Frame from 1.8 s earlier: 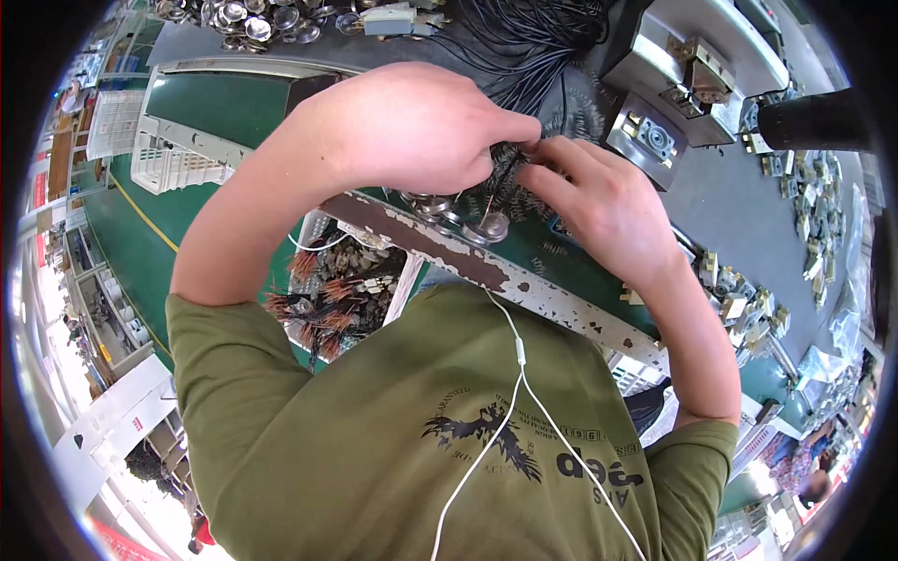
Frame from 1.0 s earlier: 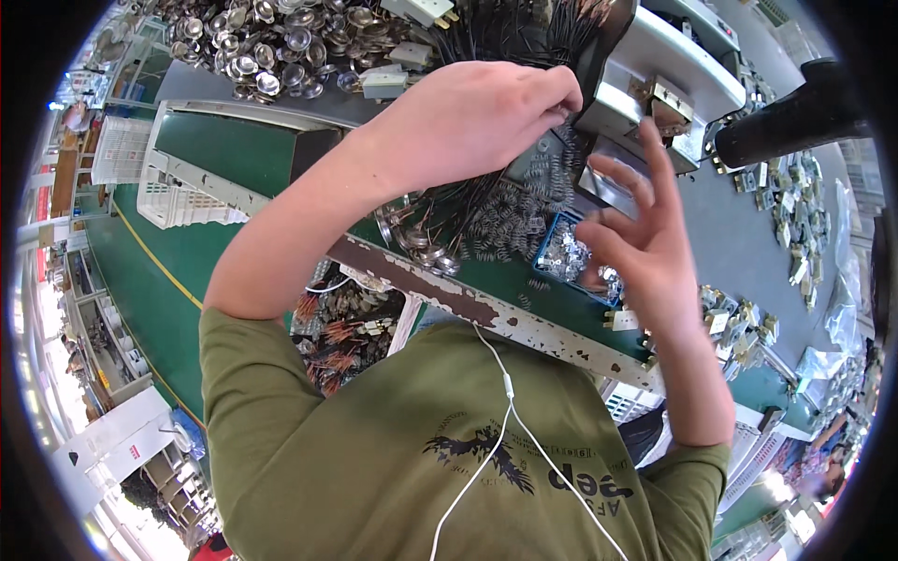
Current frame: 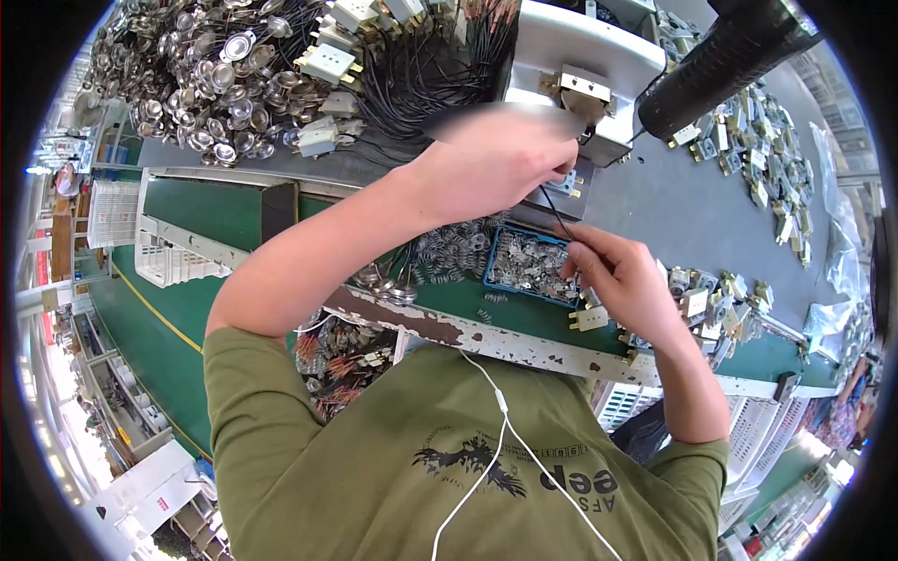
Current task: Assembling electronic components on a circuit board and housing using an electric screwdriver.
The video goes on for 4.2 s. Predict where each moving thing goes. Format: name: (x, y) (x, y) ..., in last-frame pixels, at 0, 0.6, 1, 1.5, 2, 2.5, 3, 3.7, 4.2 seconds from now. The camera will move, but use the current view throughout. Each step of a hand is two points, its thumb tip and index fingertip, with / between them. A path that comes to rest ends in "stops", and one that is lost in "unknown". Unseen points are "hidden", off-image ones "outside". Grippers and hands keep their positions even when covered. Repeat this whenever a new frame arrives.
round metal capsule with black lead: hidden (594, 286) (586, 283) (587, 273) (594, 272) (616, 271) (623, 212) (599, 181) (595, 174)
left hand: (557, 177)/(554, 164) (523, 159)/(523, 144) (501, 171)/(497, 157) (537, 174)/(536, 161) (559, 180)/(556, 169) (557, 199)/(559, 175) (531, 197)/(544, 191) (525, 178)/(515, 164) (523, 178)/(527, 165)
right hand: (573, 250)/(555, 232) (571, 195)/(561, 174) (579, 198)/(568, 170) (569, 259)/(573, 232) (559, 255)/(545, 236) (577, 257)/(574, 225) (617, 224)/(621, 183) (613, 179)/(592, 153) (626, 164)/(598, 136)

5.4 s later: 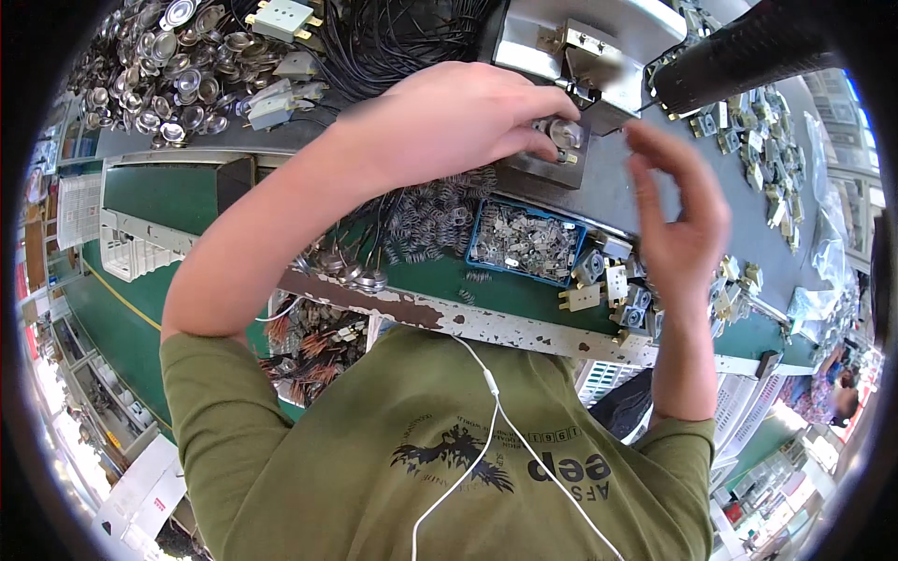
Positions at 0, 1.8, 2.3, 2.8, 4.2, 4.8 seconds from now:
black electric screwdriver: (737, 53) (724, 9) (691, 2) (727, 100) (690, 101) (721, 135)
left hand: (543, 151)/(558, 118) (534, 157)/(549, 134) (532, 155)/(557, 131) (536, 152)/(550, 127) (539, 155)/(554, 126) (543, 192)/(555, 179)

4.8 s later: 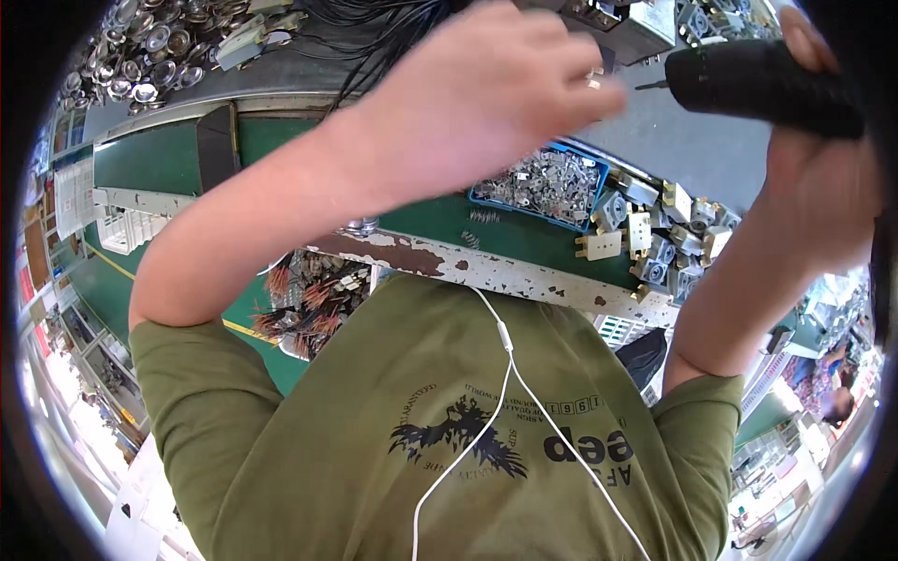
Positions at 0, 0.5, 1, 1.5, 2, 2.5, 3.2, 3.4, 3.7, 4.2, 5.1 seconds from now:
black electric screwdriver: (765, 84) (821, 78) hidden hidden (796, 33) (769, 23) outside outside outside hidden hidden
grey thermostat housing with brass terminals: (576, 68) (576, 68) (576, 68) (576, 68) (576, 68) (576, 68) (576, 68) (576, 68) (576, 68) (574, 94) outside
round metal capsule with black lead: (575, 67) (573, 67) (573, 67) (573, 67) (573, 67) (573, 67) (573, 67) (573, 67) (573, 67) (558, 88) hidden
left hand: (561, 124)/(575, 109) (549, 193)/(548, 184) (549, 192)/(558, 181) (543, 190)/(557, 182) (541, 54)/(529, 45) (534, 83)/(536, 73) (541, 78)/(533, 46) (539, 82)/(530, 52) (540, 81)/(531, 50) (530, 104)/(566, 79) outside

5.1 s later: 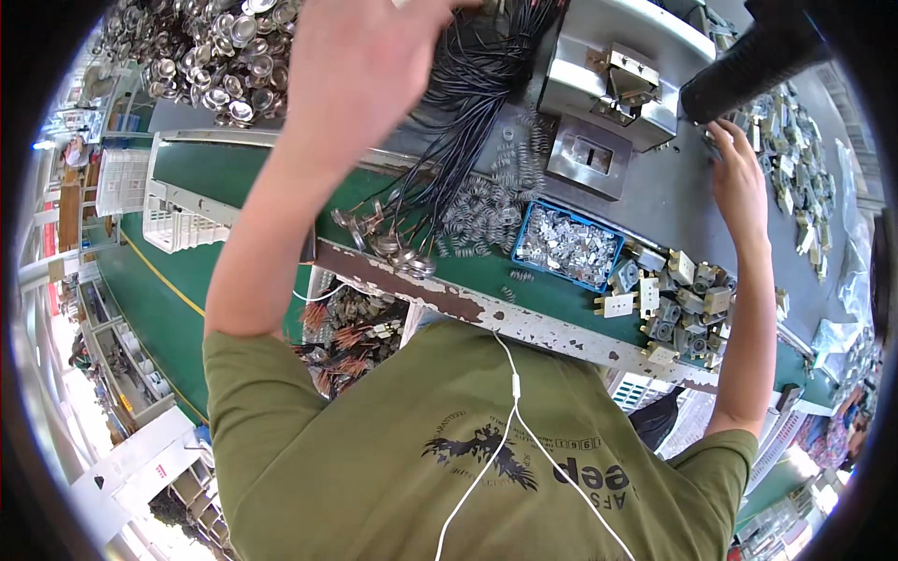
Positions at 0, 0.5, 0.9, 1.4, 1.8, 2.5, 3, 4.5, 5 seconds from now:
grey thermostat housing with brass terminals: (479, 71) (383, 11) stops
grey thermostat housing with brass terminals: hidden (741, 180) (671, 183) (610, 175) (595, 150) stops
round metal capsule with black lead: hidden hidden hidden hidden hidden (452, 275) (656, 280) (665, 251) (664, 253)
small coil spring: hidden hidden (507, 97) (456, 108) hidden hidden hidden hidden hidden
left hand: (440, 30)/(460, 12) (498, 132)/(509, 121) (514, 109)/(520, 93) (471, 117)/(476, 97) (414, 186)/(429, 181) (400, 191)/(409, 183) (432, 183)/(431, 175) (583, 228)/(608, 200) (585, 146)/(583, 137)
right hand: (723, 157)/(712, 116) (733, 188)/(760, 136) (665, 208)/(684, 165) (625, 196)/(618, 157) (618, 169)/(605, 150) (455, 250)/(445, 241) (583, 242)/(610, 223) (644, 259)/(656, 212) (643, 257)/(646, 223)

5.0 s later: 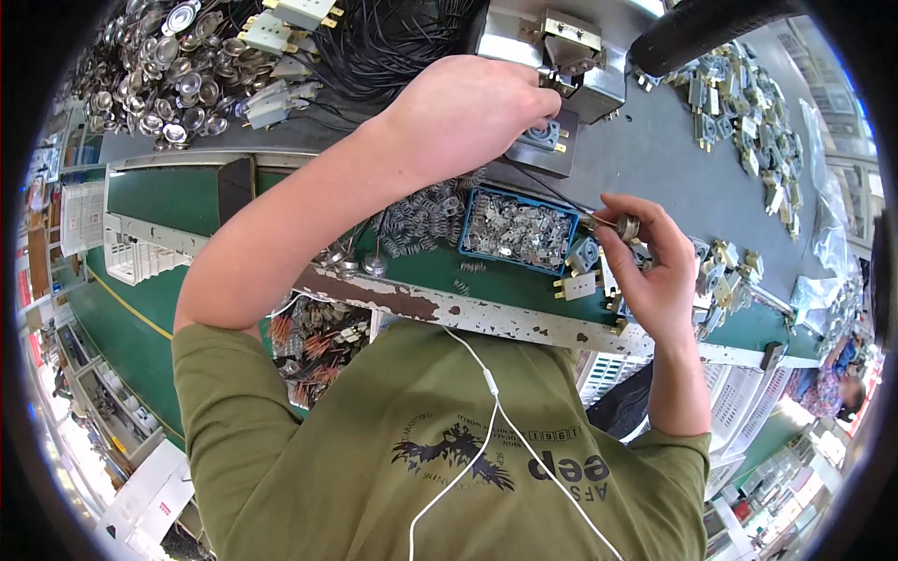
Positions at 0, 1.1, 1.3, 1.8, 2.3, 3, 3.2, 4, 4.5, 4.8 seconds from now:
black electric screwdriver: (702, 31) (702, 31) (702, 31) (702, 31) (702, 31) (702, 31) (702, 31) (719, 37) (700, 12) (693, 10)
round metal capsule with black lead: (626, 227) (582, 170) (596, 162) (567, 169) (550, 187) (539, 120) (538, 129) (546, 132) stops
left hand: (531, 123)/(528, 115) (510, 155)/(517, 137) (517, 162)/(516, 154) (485, 157)/(497, 148) (521, 197)/(507, 171) (528, 137)/(537, 109) (520, 144)/(534, 118) (524, 142)/(521, 126) (520, 140)/(525, 123) (512, 143)/(520, 127)
right hand: (604, 234)/(604, 197) (597, 171)/(559, 140) (604, 169)/(600, 136) (572, 166)/(556, 157) (558, 203)/(542, 172) (679, 133)/(695, 70) unknown

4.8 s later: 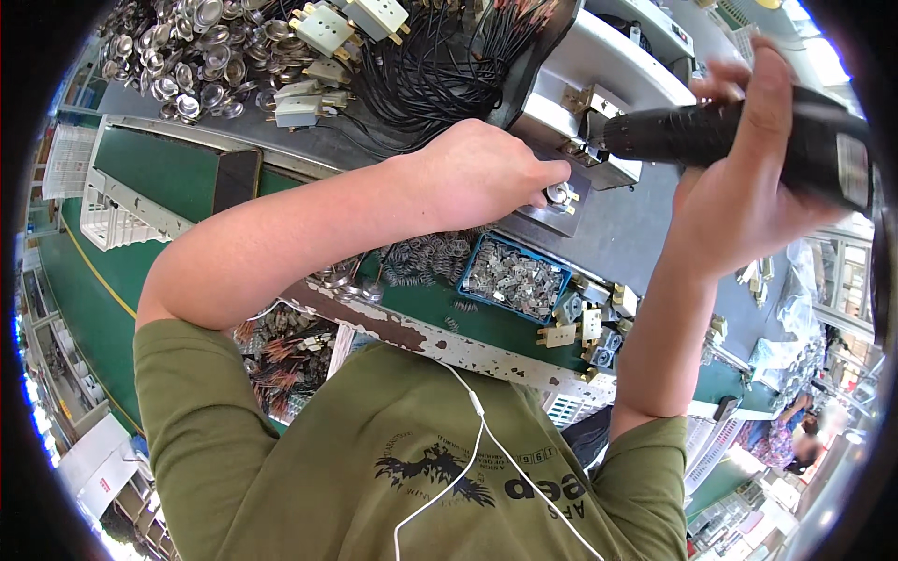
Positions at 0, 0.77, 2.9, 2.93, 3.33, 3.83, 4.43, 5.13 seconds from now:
black electric screwdriver: (737, 140) (713, 179) (751, 156) (751, 152) (721, 102) (725, 181) (694, 143) (654, 141)
left hand: (524, 194)/(533, 179) (534, 200)/(547, 173) (515, 292)/(530, 285) (515, 292)/(530, 286) (519, 281)/(526, 276) (531, 196)/(529, 186) (520, 196)/(527, 190) (515, 194)/(518, 170)
right hand: (791, 84)/(784, 73) (717, 94)/(727, 94) (789, 102)/(803, 108) (785, 97)/(800, 104) (747, 17)/(763, 5) (735, 131)/(759, 115) (653, 76)/(735, 67) (626, 59)/(627, 35)

